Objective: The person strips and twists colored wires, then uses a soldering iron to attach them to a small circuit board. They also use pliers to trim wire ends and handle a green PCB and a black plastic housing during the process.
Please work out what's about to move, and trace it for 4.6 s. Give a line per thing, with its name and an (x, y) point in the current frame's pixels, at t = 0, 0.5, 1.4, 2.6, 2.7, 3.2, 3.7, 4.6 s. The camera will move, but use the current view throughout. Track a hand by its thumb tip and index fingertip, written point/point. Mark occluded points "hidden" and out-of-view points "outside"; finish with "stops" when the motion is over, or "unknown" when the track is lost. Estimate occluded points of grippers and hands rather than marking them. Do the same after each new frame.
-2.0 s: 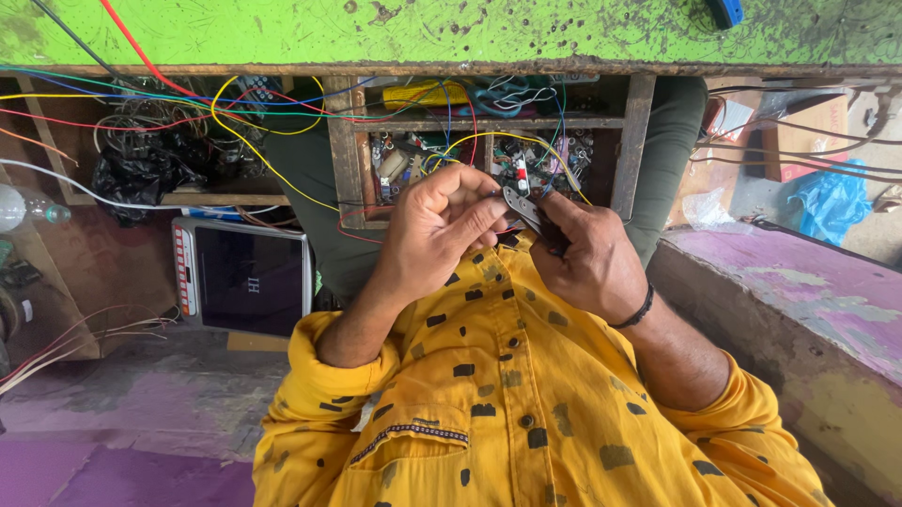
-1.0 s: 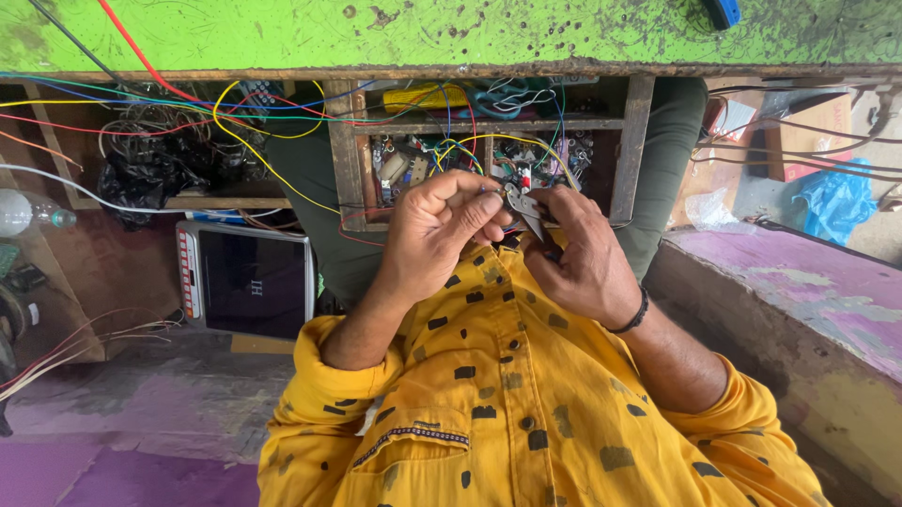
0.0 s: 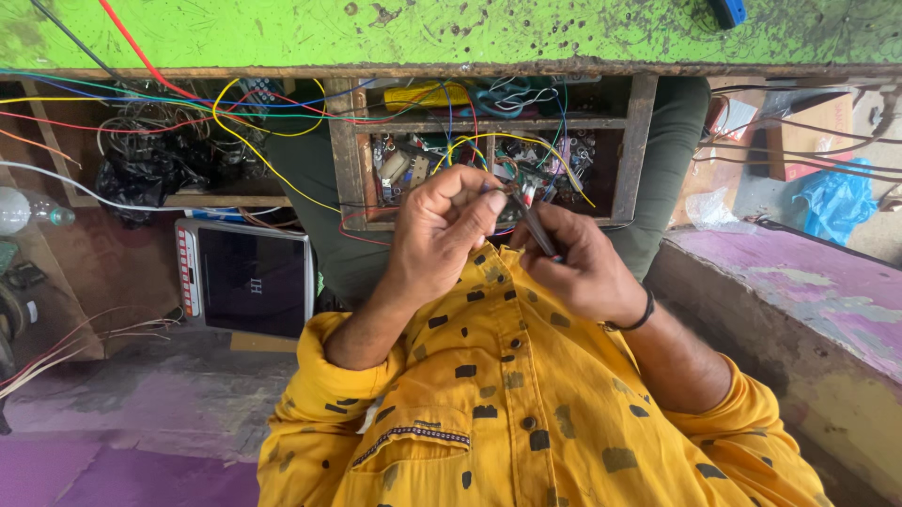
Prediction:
wire stripper with red and black handles: (538, 230) (538, 218) (533, 221) outside stops
blue-handled cutting pliers: (729, 11) (729, 11) (729, 11) (729, 11) (729, 11) outside (565, 202) (564, 213)
bunch of thin colored wires: (493, 187) (491, 186) (493, 189) (486, 148) (489, 144) (491, 142) (515, 173) (516, 185)
left hand: (495, 199)/(499, 197) (495, 197)/(499, 194) (499, 202)/(502, 200) (485, 167)/(486, 153) (487, 163)/(488, 152) (501, 160)/(501, 157) (512, 191)/(519, 177) (519, 200)/(520, 192)
right hand: (531, 258)/(530, 241) (541, 244)/(540, 192) (538, 247)/(533, 219) outside outside outside (547, 219)/(534, 173) (543, 223)/(535, 181)

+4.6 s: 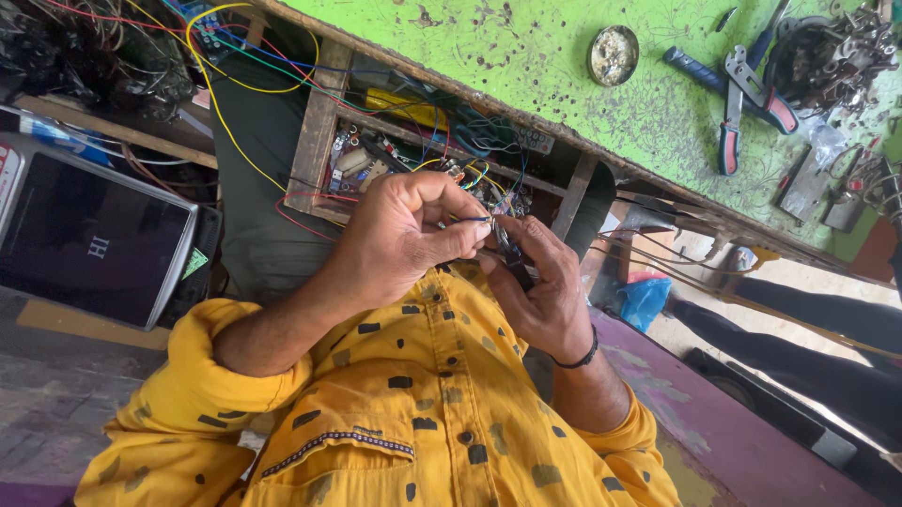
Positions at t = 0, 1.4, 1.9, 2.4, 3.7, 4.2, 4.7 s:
wire stripper with red and black handles: (743, 99) hidden (734, 91) (648, 181) (508, 224) (584, 194) outside
blue-handled cutting pliers: (512, 253) (825, 13) outside stops
bunch of thin colored wires: (481, 217) (518, 184) (515, 159) (484, 159) (466, 174) (460, 171) (476, 143)
left hand: (481, 231)/(482, 225) (505, 211)/(511, 202) (504, 175)/(498, 170) (472, 177)/(477, 171) (451, 192)/(455, 182) (450, 179)/(455, 180) (448, 165)/(460, 150)
right hand: (488, 259)/(493, 220) outside (683, 95)/(753, 48) (601, 185)/(611, 164) (486, 247)/(505, 230) (542, 216)/(533, 197) outside

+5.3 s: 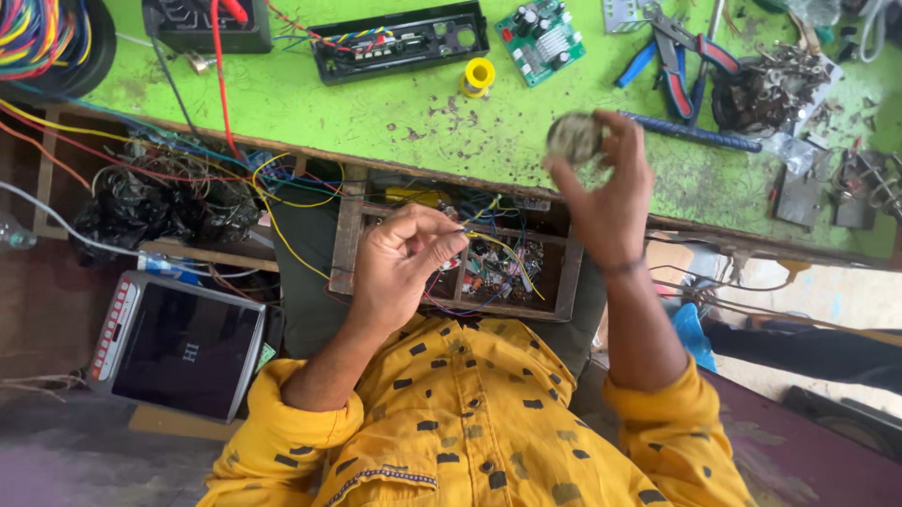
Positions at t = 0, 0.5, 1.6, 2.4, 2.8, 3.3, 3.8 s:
bunch of thin colored wires: (472, 225) (470, 137) (468, 165) stops
small round metal flux tin: (575, 138) (518, 185) (492, 186) (500, 169) (498, 172) (494, 172) (503, 162)
left hand: (461, 241)/(458, 233) (469, 155)/(469, 140) (460, 178)/(454, 175) (461, 177)/(461, 177) (456, 175)/(451, 174) (459, 175)/(457, 175) (456, 178)/(448, 182)
right hand: (539, 168)/(590, 117) (499, 221)/(534, 148) (466, 230)/(500, 151) (483, 206)/(509, 139) (477, 212)/(503, 143) (484, 207)/(500, 140) (486, 201)/(513, 131)

